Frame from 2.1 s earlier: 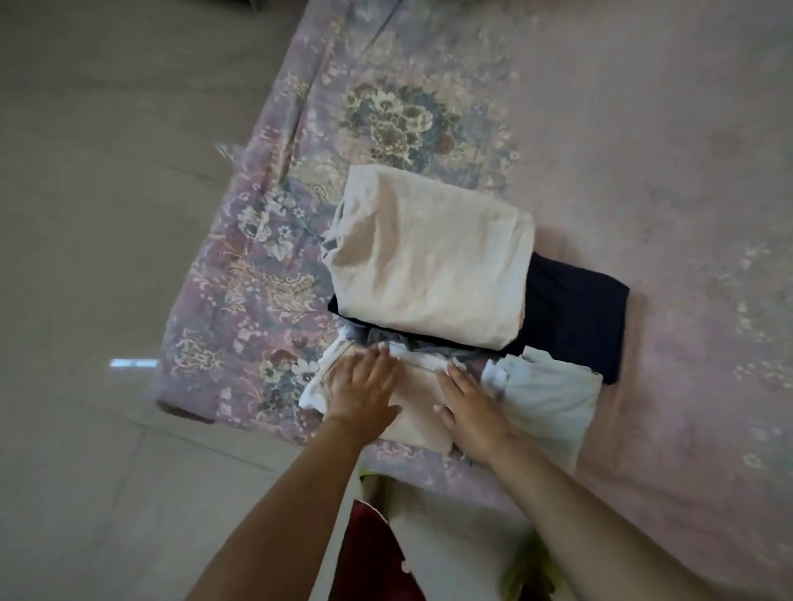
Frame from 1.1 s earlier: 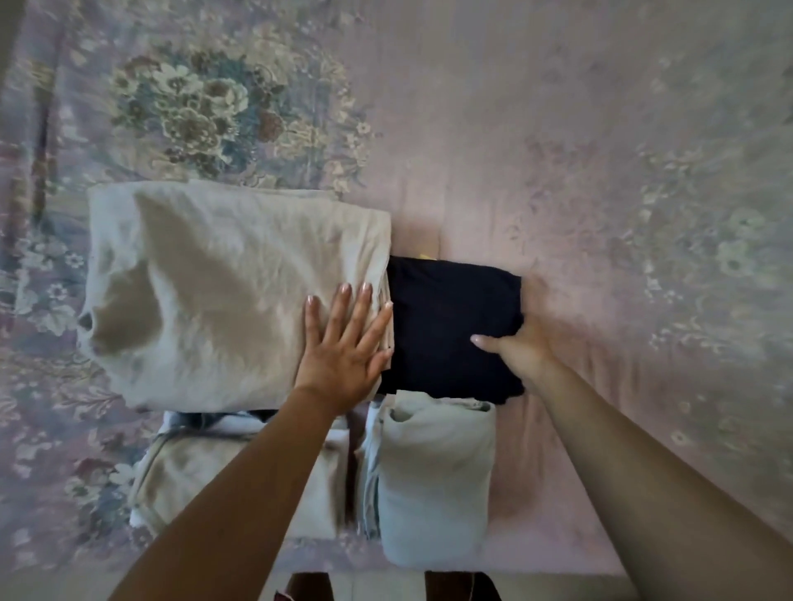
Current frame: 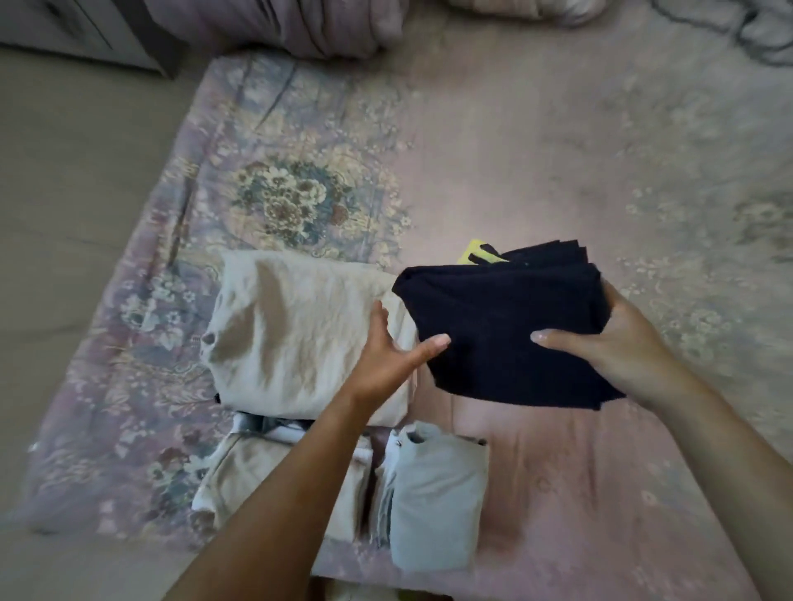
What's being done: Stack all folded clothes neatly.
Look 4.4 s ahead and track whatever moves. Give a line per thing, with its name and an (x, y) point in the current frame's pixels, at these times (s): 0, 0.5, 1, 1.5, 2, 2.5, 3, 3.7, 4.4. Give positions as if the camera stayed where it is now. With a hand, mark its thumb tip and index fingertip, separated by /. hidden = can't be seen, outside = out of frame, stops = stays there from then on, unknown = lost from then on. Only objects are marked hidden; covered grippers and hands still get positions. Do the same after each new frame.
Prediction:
folded navy clothes: (506, 330) (319, 316) (307, 333) stops
folded beige and white clothes: (273, 477) (273, 477) (273, 477) (273, 477) (279, 484) (284, 487) (257, 509) (289, 335) (219, 303)
left hand: (446, 331)/(390, 293) (262, 288)/(250, 273) (303, 337)/(305, 296) (303, 340)/(302, 303) (237, 484)/(210, 447) (256, 470)/(227, 447) (224, 504)/(216, 476) (245, 307)/(209, 274) (306, 329)/(314, 297)
right hand: (529, 337)/(552, 286) (345, 315)/(370, 295) (295, 376)/(344, 305) (299, 372)/(344, 307) (328, 489)/(373, 449) (313, 488)/(360, 430) (293, 501)/(317, 451) (340, 316)/(387, 278) (309, 349)/(334, 301)

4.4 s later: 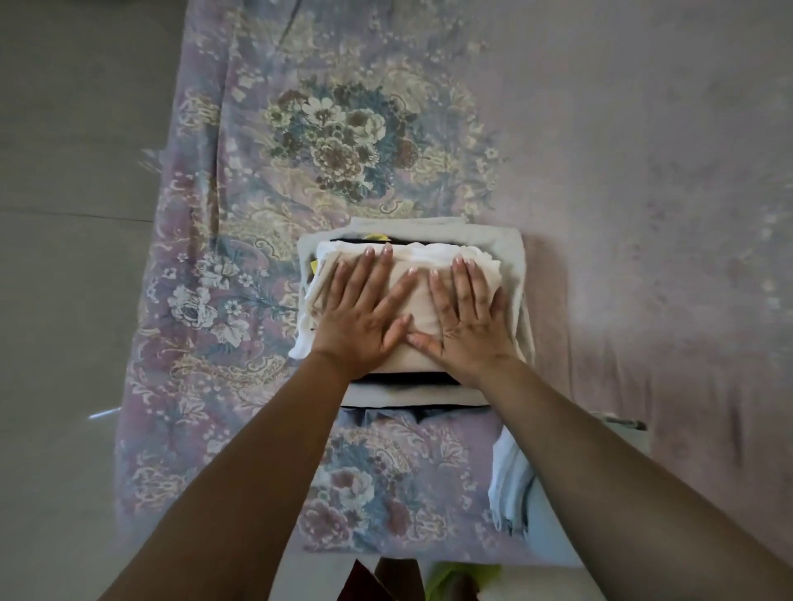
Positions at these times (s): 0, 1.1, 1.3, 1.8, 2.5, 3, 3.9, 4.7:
folded grey-green and white clothes: (539, 508) (578, 472) (591, 484) (477, 350) (420, 319) stops
left hand: (404, 310)/(406, 268) (574, 480)/(524, 453) (583, 491)/(526, 453) (430, 304)/(397, 277) (415, 274)/(420, 223) (425, 265)/(428, 218) (380, 358)/(305, 291) (380, 400)/(387, 400)
right hand: (410, 333)/(436, 271) (579, 482)/(575, 473) (588, 489)/(586, 468) (522, 304)/(469, 295) (433, 287)/(464, 234) (434, 279)/(468, 230) (421, 323)/(467, 216) (406, 425)/(408, 307)

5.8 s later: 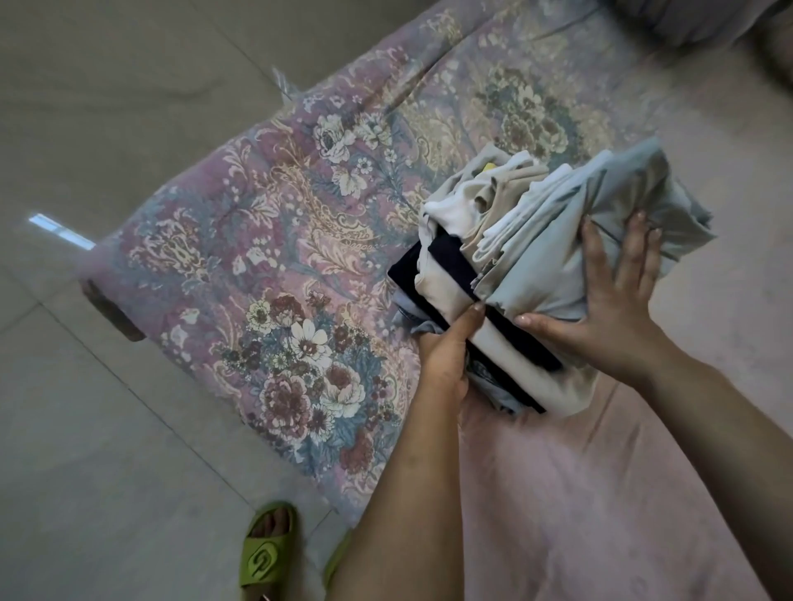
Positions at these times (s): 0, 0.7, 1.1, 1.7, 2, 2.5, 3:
folded navy clothes: (456, 264) (327, 354) (343, 344) (324, 338) stops
folded beige and white clothes: (489, 202) (365, 288) (387, 276) (375, 271) stops
folded grey-green and white clothes: (580, 242) (465, 347) (482, 348) (479, 354) stops
cream-topped pile of folded clothes: (496, 347) (375, 449) (390, 449) (427, 471) stops
left hand: (486, 311)/(468, 314) (370, 415)/(363, 413) (374, 396)/(362, 387) (497, 379)/(525, 311) (479, 313)/(500, 262) (506, 334)/(520, 280) (501, 354)/(523, 299)
right hand: (520, 322)/(582, 220) (368, 462)/(444, 334) (429, 386)/(502, 304) (485, 395)/(571, 328) (471, 343)/(532, 293) (486, 358)/(587, 300) (496, 391)/(626, 334)

